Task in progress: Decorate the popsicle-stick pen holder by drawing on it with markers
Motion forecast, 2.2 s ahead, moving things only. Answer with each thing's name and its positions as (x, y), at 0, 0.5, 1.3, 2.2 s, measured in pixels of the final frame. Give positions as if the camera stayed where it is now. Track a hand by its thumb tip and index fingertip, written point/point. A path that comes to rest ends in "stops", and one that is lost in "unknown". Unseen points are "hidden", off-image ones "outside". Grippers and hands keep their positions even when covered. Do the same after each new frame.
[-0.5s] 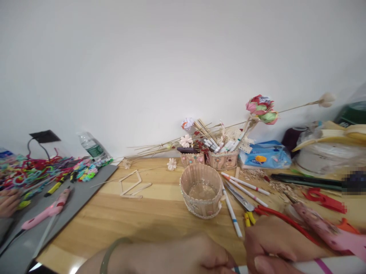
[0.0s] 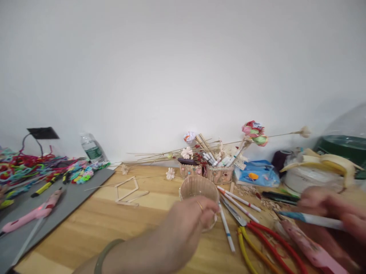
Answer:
round popsicle-stick pen holder with lace trim: (200, 193) (205, 205) (208, 218) (208, 217)
white marker with blue tip and purple band: (289, 233) (291, 203) (269, 219) (266, 222)
left hand: (206, 213)/(217, 216) (208, 201)/(202, 210) (209, 200)/(206, 212) (208, 199)/(206, 211)

